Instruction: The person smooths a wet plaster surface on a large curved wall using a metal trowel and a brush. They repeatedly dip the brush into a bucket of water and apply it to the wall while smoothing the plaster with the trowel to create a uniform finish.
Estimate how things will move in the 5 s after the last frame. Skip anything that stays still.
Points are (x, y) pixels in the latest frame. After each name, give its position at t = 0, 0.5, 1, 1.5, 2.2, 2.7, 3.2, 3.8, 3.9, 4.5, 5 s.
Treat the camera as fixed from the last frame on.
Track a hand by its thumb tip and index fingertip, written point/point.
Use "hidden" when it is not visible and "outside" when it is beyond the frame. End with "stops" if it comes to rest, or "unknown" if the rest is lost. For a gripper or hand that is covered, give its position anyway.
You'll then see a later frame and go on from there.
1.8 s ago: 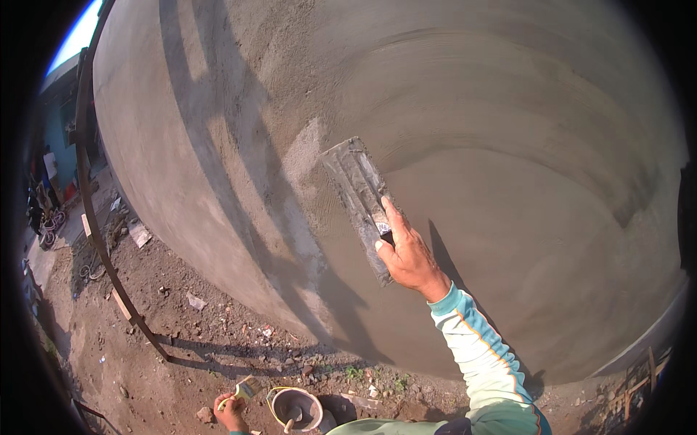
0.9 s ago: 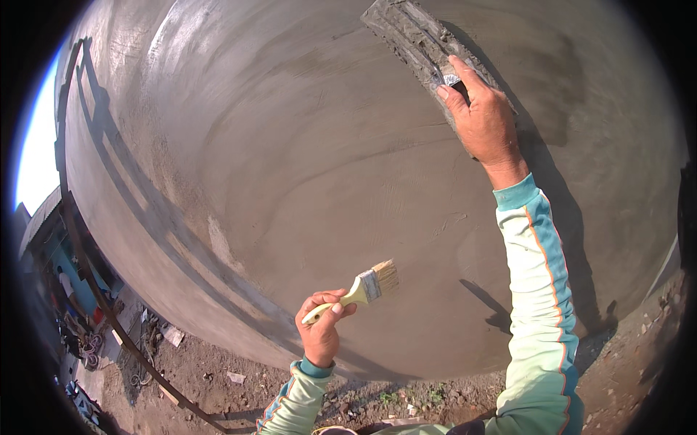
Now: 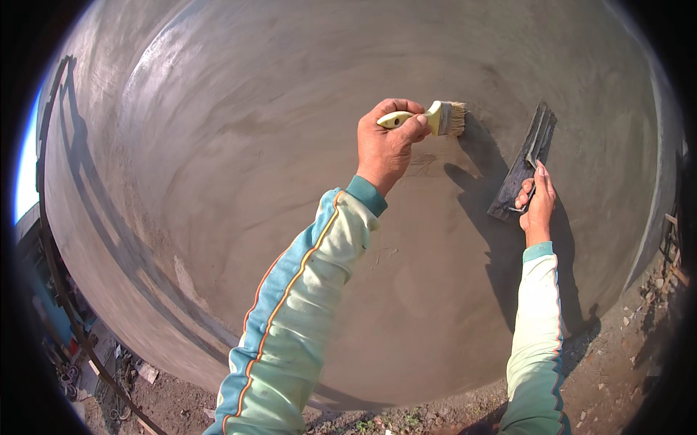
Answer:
rectangular metal plastering trowel: (526, 163) (288, 138) (226, 312) (266, 79) (536, 148) (280, 217) (491, 97) (363, 158) (307, 175) (275, 329) (535, 218)
paintbrush with pale yellow handle: (429, 119) (168, 242) (252, 418) (276, 384) (274, 414) (310, 382) (315, 395) (315, 414) (308, 414) (288, 419) (406, 305)
left hand: (423, 114)/(420, 111) (154, 259)/(154, 256) (243, 422)/(240, 421) (263, 389)/(261, 388) (259, 422)/(261, 421) (290, 388)/(288, 385) (297, 399)/(295, 398) (307, 423)/(302, 420) (300, 423)/(295, 419) (272, 425)/(271, 424) (391, 322)/(386, 316)
right hand: (542, 166)/(535, 160) (281, 136)/(306, 121) (221, 319)/(214, 304) (252, 92)/(265, 69) (549, 134)/(544, 135) (276, 230)/(281, 198) (495, 93)/(505, 81) (377, 169)/(388, 154) (315, 191)/(327, 173) (268, 337)/(265, 325) (536, 223)/(538, 216)

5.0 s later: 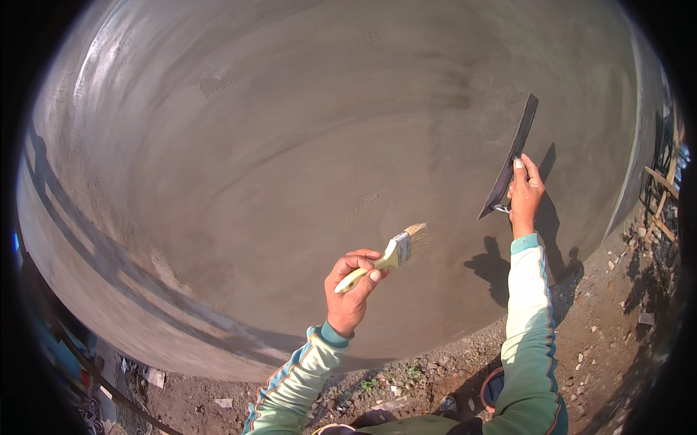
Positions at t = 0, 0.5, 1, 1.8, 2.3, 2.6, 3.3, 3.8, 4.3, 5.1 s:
rectangular metal plastering trowel: (513, 159) (457, 145) (238, 207) (260, 262) (423, 144) (246, 199) (332, 246) (465, 148) (236, 197) (222, 84)
paintbrush with pale yellow handle: (389, 257) (333, 160) (220, 341) outside (290, 397) (276, 398) (229, 313) (359, 143) (188, 272) (246, 369)
left hand: (376, 276)/(370, 271) (319, 179)/(319, 172) (213, 351)/(213, 348) outside (281, 405)/(281, 403) (269, 405)/(271, 403) (225, 340)/(221, 334) (356, 156)/(354, 149) (178, 289)/(177, 286) outside
right hand: (515, 163)/(516, 156) (461, 154)/(464, 142) (247, 225)/(249, 203) (281, 279)/(272, 259) (425, 148)/(431, 135) (254, 213)/(256, 186) (352, 264)/(349, 240) (468, 152)/(473, 139) (252, 218)/(250, 193) (205, 90)/(222, 67)

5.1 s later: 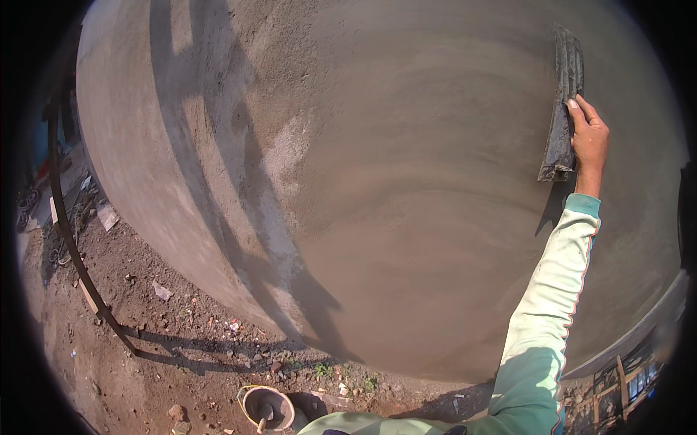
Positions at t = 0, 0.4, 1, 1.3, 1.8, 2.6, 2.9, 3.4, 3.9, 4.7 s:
rectangular metal plastering trowel: (564, 107) (335, 195) (575, 282) (619, 284) (596, 253) (565, 291) (602, 250) (612, 260) (598, 281) (601, 273)
paintbrush with pale yellow handle: (272, 308) (259, 340) (414, 347) (590, 289) (579, 264) (407, 355) (428, 377) (369, 407) (410, 386) (445, 374)
left hand: (166, 425)/(164, 424) (250, 342)/(249, 339) (402, 350)/(398, 347) (585, 293)/(586, 289) (575, 273)/(575, 269) (403, 362)/(394, 358) (426, 376)/(419, 375) (365, 402)/(359, 403) (407, 384)/(402, 383) (442, 374)/(436, 372)
right hand: (561, 98)/(567, 94) (332, 209)/(327, 188) (571, 295)/(578, 284) (624, 286)/(622, 282) (593, 270)/(600, 260) (571, 301)/(577, 291) (598, 272)/(603, 262) (611, 273)/(617, 261) (598, 287)/(607, 275) (594, 287)/(605, 277)

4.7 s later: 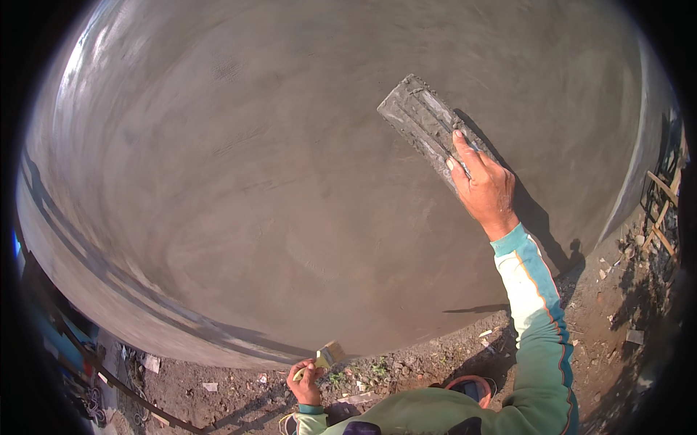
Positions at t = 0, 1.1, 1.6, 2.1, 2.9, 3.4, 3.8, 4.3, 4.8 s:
rectangular metal plastering trowel: (441, 139) (436, 206) (457, 183) (468, 206) (503, 263) (456, 245) (302, 201) (231, 266) (383, 187)
paintbrush with pale yellow handle: (320, 362) (319, 364) (321, 367) (325, 366) (413, 296) (358, 205) (190, 322) (211, 350) (243, 246)
left hand: (308, 365)/(310, 363) (303, 368)/(305, 368) (305, 370)/(306, 369) (310, 371)/(312, 370) (407, 313)/(406, 306) (346, 226)/(348, 221) (187, 339)/(184, 335) (206, 362)/(205, 359) (244, 261)/(239, 255)
right hand: (449, 167)/(453, 138) (448, 204)/(452, 184) (465, 215)/(471, 195) (470, 220)/(477, 202) (504, 263)/(507, 259) (457, 246)/(461, 238) (304, 223)/(314, 206) (235, 280)/(227, 264) (381, 189)/(394, 177)

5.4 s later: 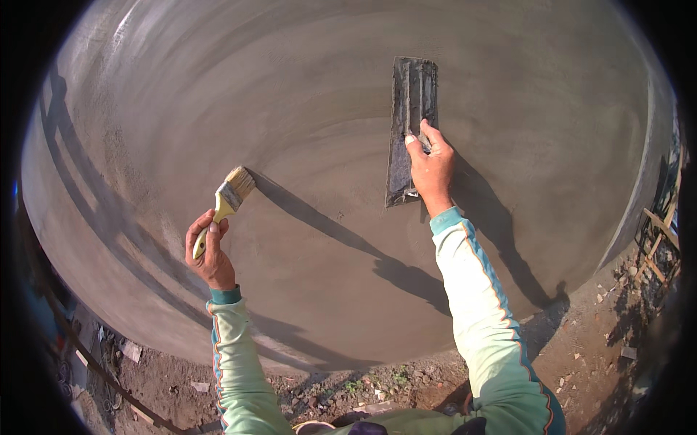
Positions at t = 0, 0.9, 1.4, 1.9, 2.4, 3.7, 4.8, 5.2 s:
rectangular metal plastering trowel: (412, 130) (267, 108) (454, 50) (547, 153) (391, 100) (489, 159) (521, 427) outside
paintbrush with pale yellow handle: (225, 203) (303, 360) (346, 296) (472, 106) (211, 138) outside (334, 433) (482, 400)
left hand: (216, 226)/(214, 219) (298, 367)/(297, 363) (333, 315)/(332, 309) (464, 108)/(459, 100) (189, 156)/(188, 151) outside outside (480, 404)/(479, 401)
right hand: (412, 138)/(423, 122) (267, 123)/(258, 101) (457, 57)/(464, 39) (551, 141)/(554, 140) (395, 101)/(402, 82) (492, 153)/(496, 145) (512, 424)/(523, 414) outside

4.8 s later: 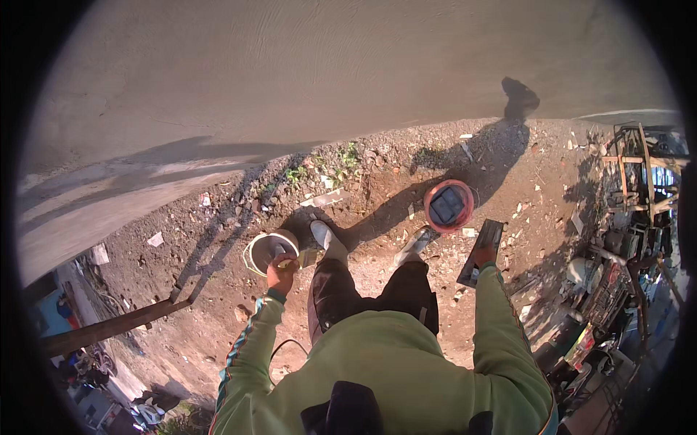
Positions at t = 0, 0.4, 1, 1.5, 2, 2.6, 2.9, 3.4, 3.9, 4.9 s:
rectangular metal plastering trowel: (481, 251) (456, 297) (460, 281) (587, 56) hidden (116, 137) (103, 122) hidden (583, 50) (88, 136)
paintbrush with pale yellow handle: (282, 259) (443, 202) (453, 204) hidden hidden (173, 267) (179, 268) hidden hidden (124, 267)
left hand: (295, 265)/(294, 261) (441, 208)/(440, 203) (450, 201)/(447, 200) (630, 46)/(629, 37) unknown
right hand: (473, 245)/(484, 236) (454, 304)/(465, 296) (461, 286)/(458, 286) (593, 67)/(591, 57) unknown

